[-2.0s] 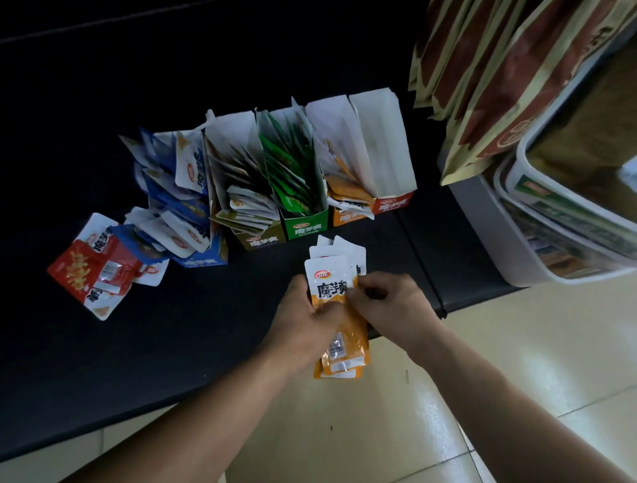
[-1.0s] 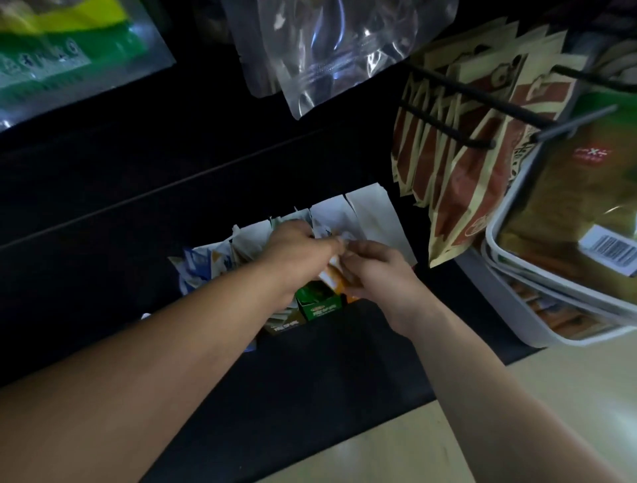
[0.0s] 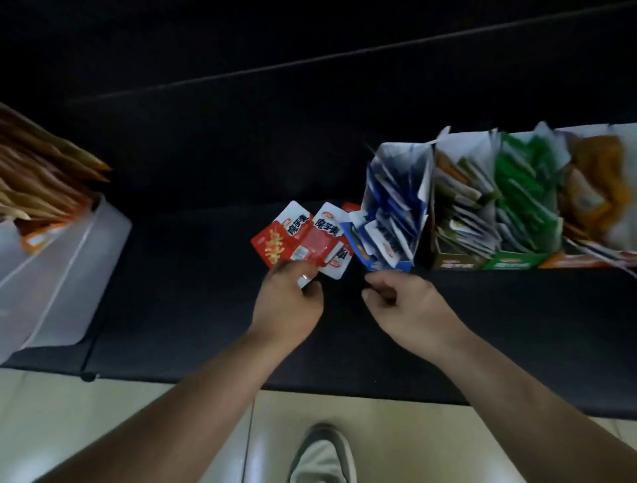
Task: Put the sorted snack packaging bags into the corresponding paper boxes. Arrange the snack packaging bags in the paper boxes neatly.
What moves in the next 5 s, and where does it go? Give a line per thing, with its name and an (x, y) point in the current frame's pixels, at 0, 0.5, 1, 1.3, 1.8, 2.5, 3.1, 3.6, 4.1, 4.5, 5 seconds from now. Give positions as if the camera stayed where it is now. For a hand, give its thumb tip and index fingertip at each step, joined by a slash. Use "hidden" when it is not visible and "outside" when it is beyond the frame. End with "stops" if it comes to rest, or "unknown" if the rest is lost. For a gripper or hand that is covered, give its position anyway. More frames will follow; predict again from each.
stack of red snack packets: (307, 242) (305, 250) (332, 317) (336, 313) (335, 307) (350, 308) (353, 309) (410, 370) (611, 313) outside outside
left hand: (317, 281)/(323, 271) (339, 268)/(328, 229) (319, 326)/(299, 284) (320, 317)/(295, 278) (325, 341)/(319, 307) (340, 321)/(321, 301) (354, 311)/(343, 295) (399, 358)/(404, 316) outside outside (570, 299)/(587, 283)
right hand: (364, 289)/(363, 272) (372, 296)/(373, 276) (367, 314)/(372, 277) (341, 330)/(364, 280) (340, 335)/(350, 278) (354, 319)/(353, 277) (361, 311)/(354, 275) (426, 335)/(405, 280) outside outside outside/(632, 293)

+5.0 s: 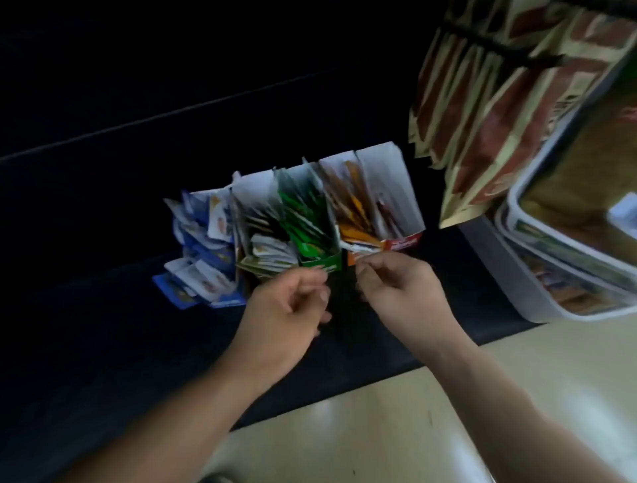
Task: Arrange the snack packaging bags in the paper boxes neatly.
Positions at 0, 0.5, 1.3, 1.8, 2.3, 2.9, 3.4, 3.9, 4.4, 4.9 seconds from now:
blue paper snack box: (207, 249) (208, 247) (180, 294) (171, 297) (186, 291) (189, 289) (186, 301) (176, 292) (148, 305) (144, 307)
blue snack packet: hidden hidden hidden hidden hidden hidden (92, 305) (66, 358) (81, 352) (70, 366)
left hand: (321, 291)/(328, 276) (202, 311)/(204, 291) (207, 343)/(173, 337) (180, 312)/(157, 309) (177, 302)/(151, 260) (183, 294)/(167, 272) (160, 312)/(170, 298) (116, 343)/(119, 336) (160, 340)/(152, 332) (134, 325)/(144, 303)
right hand: (361, 269)/(354, 275) (235, 303)/(229, 297) (197, 326)/(206, 315) (167, 313)/(169, 277) (198, 319)/(188, 246) (197, 284)/(187, 257) (187, 309)/(190, 270) (189, 314)/(206, 299) (184, 342)/(173, 337) (170, 333)/(168, 333)

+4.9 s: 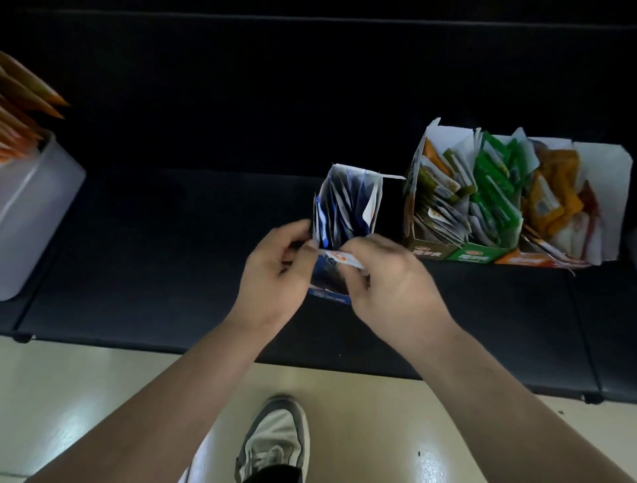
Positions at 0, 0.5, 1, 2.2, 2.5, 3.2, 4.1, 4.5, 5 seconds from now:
blue snack packet: (336, 270) (336, 285) (345, 301) stops
blue snack packet: hidden hidden (311, 236) (328, 253) (353, 248) (345, 288) (345, 288) (345, 288) hidden
blue snack packet: hidden hidden hidden hidden hidden (335, 237) (305, 222) (292, 219) (338, 237)
left hand: (309, 242)/(323, 224) (315, 249)/(322, 232) (302, 245)/(312, 246) (290, 237)/(302, 231) (323, 281)/(341, 276) (306, 254)/(327, 251) (279, 216)/(291, 207) (237, 214)/(237, 188) (295, 245)/(295, 230)
right hand: (345, 265)/(343, 263) (346, 285)/(350, 264) (342, 287)/(334, 270) (367, 251)/(356, 259) (378, 240)/(368, 248) (380, 264)/(355, 251) (352, 238)/(382, 246) (361, 233)/(388, 245) (382, 281)/(359, 263)

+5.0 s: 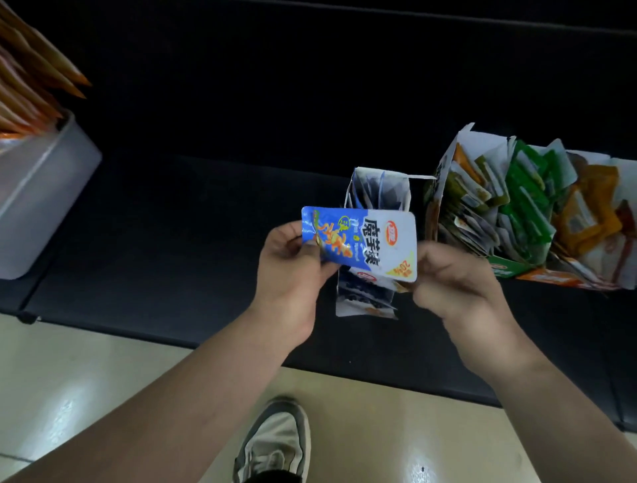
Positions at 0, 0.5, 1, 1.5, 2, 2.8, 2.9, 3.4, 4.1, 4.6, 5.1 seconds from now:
blue paper snack box: (373, 240) (373, 240) (373, 240) (373, 240) (373, 240) (388, 246) stops
blue snack packet: (359, 240) (390, 223) (381, 265) (357, 276) (367, 286) hidden hidden hidden hidden hidden hidden
blue snack packet: hidden hidden hidden hidden (364, 235) (379, 227) (378, 231) (405, 229) (446, 233) (404, 261) (396, 283)
left hand: (314, 245)/(315, 229) (322, 262)/(345, 257) (348, 282)/(356, 234) (332, 273)/(352, 253) (367, 243)/(371, 243) (353, 212)/(337, 216) (354, 221)/(347, 219) (347, 279)/(374, 272) (363, 276)/(372, 223) (370, 282)/(381, 242) (358, 254)/(377, 273)
right hand: (408, 290)/(385, 269) (434, 220)/(427, 216) (420, 243)/(413, 238) (382, 274)/(377, 277) (382, 253)/(383, 270) (417, 225)/(411, 236) (418, 226)/(412, 237) (443, 206)/(442, 217) (517, 202)/(504, 206) (449, 243)/(445, 240) (434, 258)/(422, 256)

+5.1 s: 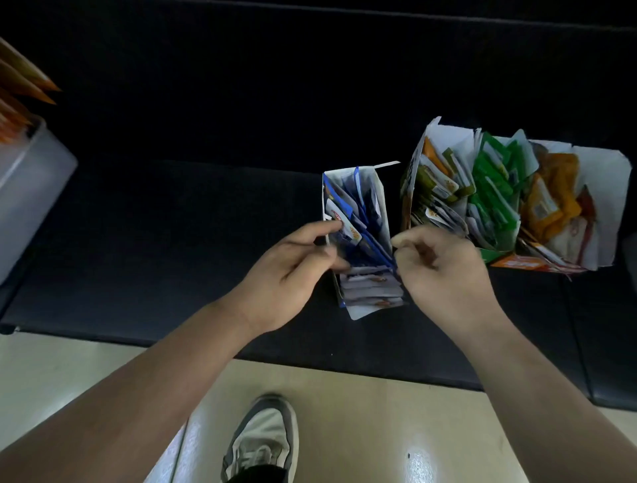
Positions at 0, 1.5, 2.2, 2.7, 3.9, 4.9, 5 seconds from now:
blue snack packet: (371, 245) (422, 253) (321, 220) (323, 233) (361, 246) hidden hidden
left hand: (329, 248)/(351, 266) (372, 299)/(379, 256) (283, 232)/(297, 225) (291, 233)/(273, 255) (339, 247)/(342, 253) (339, 195)/(333, 193) (336, 185)/(328, 185)
right hand: (405, 249)/(393, 247) (485, 236)/(485, 238) (393, 256)/(396, 213) (395, 248)/(389, 260) (400, 258)/(393, 206) (393, 250)/(395, 200) (395, 245)/(399, 197)

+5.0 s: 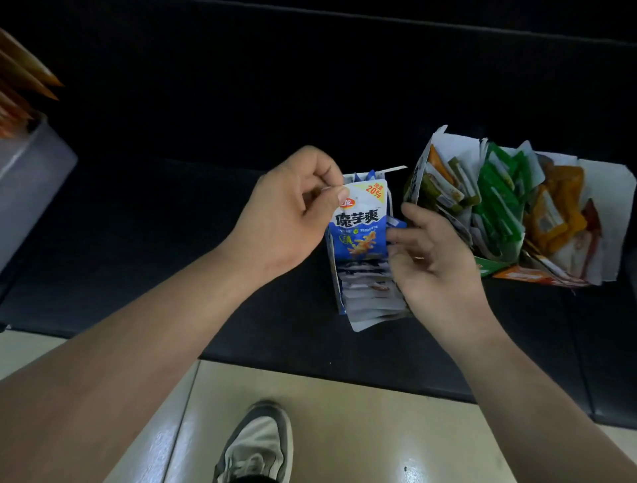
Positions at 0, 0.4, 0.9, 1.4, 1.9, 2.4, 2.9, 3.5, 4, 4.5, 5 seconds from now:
blue snack packet: (358, 220) (364, 269) (366, 270) hidden hidden hidden hidden hidden hidden hidden hidden
blue snack packet: hidden (375, 221) (386, 209) (360, 254) (342, 270) (368, 248) (416, 184) (363, 239) (363, 254) hidden hidden
blue snack packet: hidden hidden hidden hidden hidden hidden hidden (357, 208) (357, 223) (356, 244) (349, 267)
left hand: (341, 191)/(333, 191) (359, 266)/(359, 262) (329, 266)/(352, 263) (336, 214)/(351, 258) (314, 265)/(316, 279) (332, 224)/(347, 243) (350, 244)/(358, 215) (324, 248)/(351, 242) (335, 221)/(337, 200) (340, 244)/(345, 235) (328, 264)/(321, 289)
right hand: (398, 254)/(404, 205) (401, 235)/(403, 217) (416, 213)/(416, 213) (386, 281)/(384, 282) (381, 237)/(390, 240) (398, 220)/(422, 203) (427, 198)/(430, 174) (393, 240)/(383, 224) (394, 259)/(376, 252) (394, 269)/(375, 247) (391, 239)/(377, 237)

